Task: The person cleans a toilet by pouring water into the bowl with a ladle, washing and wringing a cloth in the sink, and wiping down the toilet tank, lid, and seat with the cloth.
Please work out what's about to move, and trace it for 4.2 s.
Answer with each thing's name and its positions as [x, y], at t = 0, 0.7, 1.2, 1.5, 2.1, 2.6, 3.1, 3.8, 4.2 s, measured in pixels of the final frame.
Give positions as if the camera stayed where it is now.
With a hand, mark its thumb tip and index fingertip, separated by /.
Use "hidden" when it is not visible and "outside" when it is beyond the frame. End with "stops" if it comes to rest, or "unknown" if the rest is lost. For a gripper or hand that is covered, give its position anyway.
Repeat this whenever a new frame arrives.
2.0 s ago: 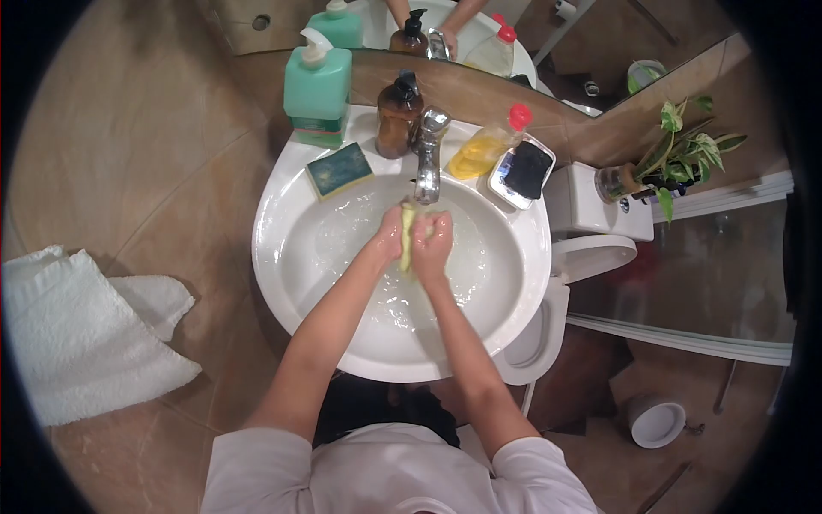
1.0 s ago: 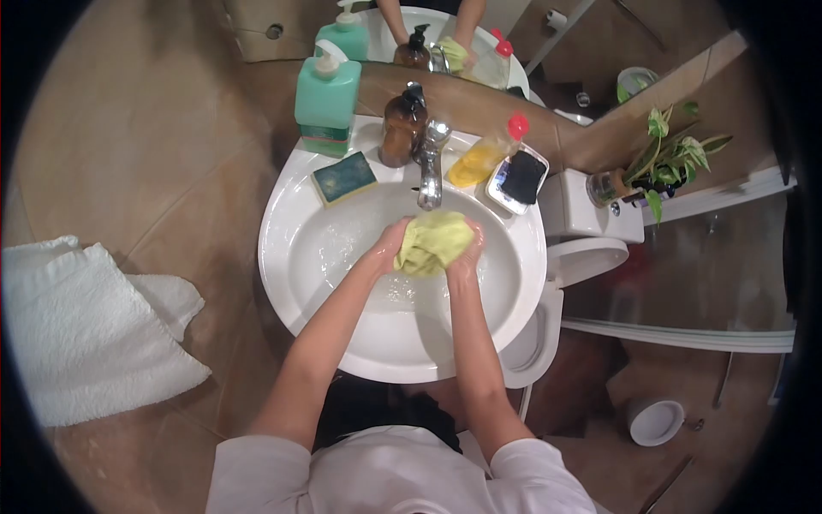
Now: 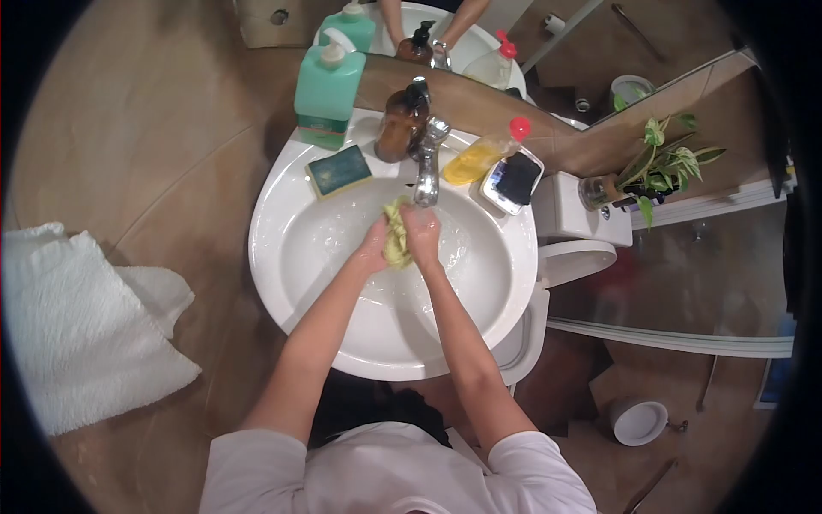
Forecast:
yellow cleaning cloth: [397, 236] [403, 249] [396, 236] [430, 240] [429, 241] [427, 240] [424, 238] stops
left hand: [391, 206]/[411, 214] [391, 235]/[400, 232] [386, 205]/[406, 213] [419, 209]/[429, 214] [432, 215]/[430, 215] [426, 217]/[428, 212] [425, 207]/[422, 211] [420, 207]/[425, 209] [416, 209]/[422, 196]
right hand: [400, 214]/[404, 208] [483, 224]/[470, 222] [421, 218]/[416, 221] [496, 255]/[509, 226] [499, 236]/[522, 209] [495, 268]/[493, 248] [445, 239]/[436, 236] [453, 184]/[458, 150] [452, 219]/[460, 210]

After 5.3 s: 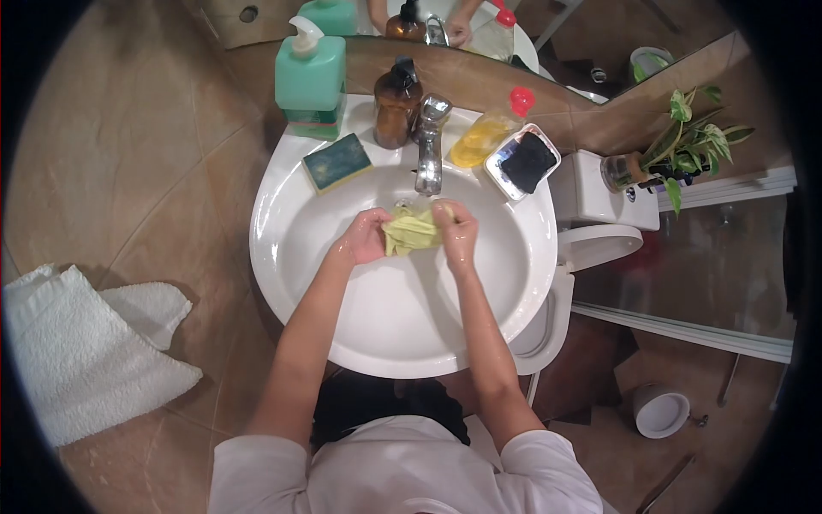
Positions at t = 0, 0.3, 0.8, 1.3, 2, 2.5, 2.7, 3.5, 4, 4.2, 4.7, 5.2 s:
yellow cleaning cloth: [411, 231] [415, 216] [414, 248] [410, 240] [456, 239] [454, 233] [517, 239] [410, 270] [380, 260] [380, 275] [499, 301] [587, 317]
left hand: [384, 206]/[405, 210] [404, 198]/[422, 204] [413, 203]/[423, 206] [410, 208]/[405, 211] [455, 206]/[472, 217] [456, 188]/[454, 192] [525, 228]/[521, 227] [439, 234]/[456, 237] [399, 266]/[404, 280] [393, 278]/[386, 292] [383, 301]/[366, 304] [599, 280]/[589, 291]
right hand: [430, 208]/[432, 206] [413, 223]/[422, 221] [413, 212]/[415, 202] [458, 221]/[463, 204] [468, 221]/[478, 226] [504, 237]/[497, 211] [545, 206]/[508, 205] [418, 286]/[432, 277] [328, 299]/[329, 291] [318, 313]/[312, 306] [336, 338]/[330, 330] [583, 331]/[599, 306]

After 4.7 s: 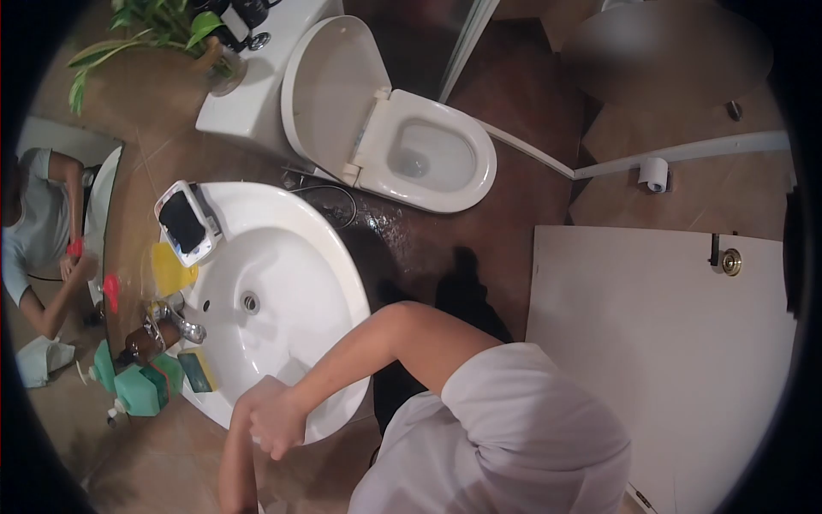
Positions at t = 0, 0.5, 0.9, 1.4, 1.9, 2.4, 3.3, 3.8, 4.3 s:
yellow cleaning cloth: [277, 320] [326, 202] [356, 59] [381, 13] outside [352, 5] [328, 151] [337, 173] [346, 109]
white toilet lid: [335, 98] [335, 98] [335, 98] [324, 81] [352, 75] [399, 106] [427, 160] [428, 155] [429, 163]
left hand: [287, 385]/[285, 399] [281, 174]/[301, 183] [300, 88]/[296, 60] [288, 83]/[294, 54] [329, 86]/[336, 60] [404, 114]/[402, 87] [491, 193]/[486, 176] [490, 186]/[484, 164] [487, 187]/[483, 168]
right hand: [285, 447]/[280, 446] [335, 221]/[324, 170] [364, 63]/[364, 57] [376, 15]/[390, 6] outside [354, 2]/[357, 2] [338, 156]/[333, 154] [364, 181]/[347, 179] [357, 126]/[359, 126]

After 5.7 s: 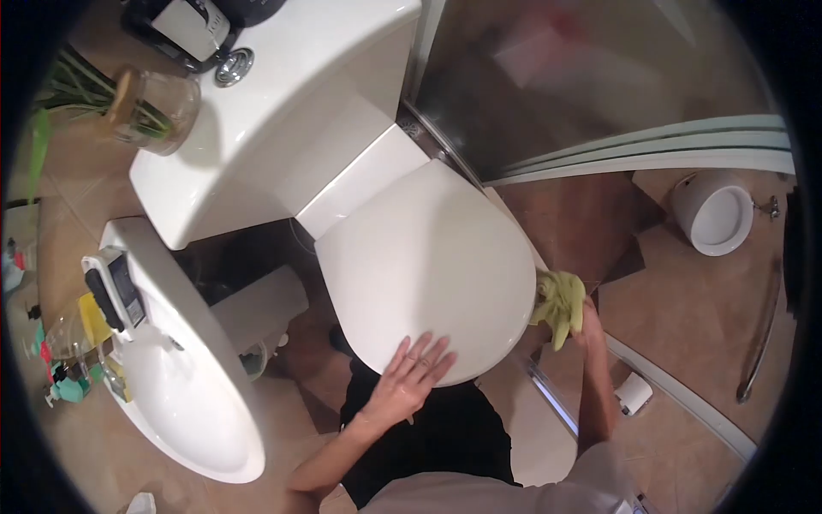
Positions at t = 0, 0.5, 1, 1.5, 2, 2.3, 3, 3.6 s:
yellow cleaning cloth: [559, 305] [472, 244] [370, 156] [384, 207] [357, 239] [418, 187] [442, 362] [404, 210]
white toilet lid: [426, 272] [357, 174] [335, 152] [328, 156] [320, 160] [310, 165] [325, 163] [318, 157]
left hand: [425, 379]/[450, 353] [263, 242]/[275, 194] [242, 199]/[264, 153] [240, 198]/[271, 148] [245, 199]/[277, 151] [243, 196]/[274, 152] [245, 197]/[271, 159] [421, 343]/[421, 311]
right hand: [564, 297]/[556, 285] [483, 272]/[485, 256] [333, 173]/[354, 148] [364, 232]/[360, 217] [353, 250]/[348, 239] [401, 214]/[400, 195] [452, 370]/[447, 360] [401, 236]/[390, 225]

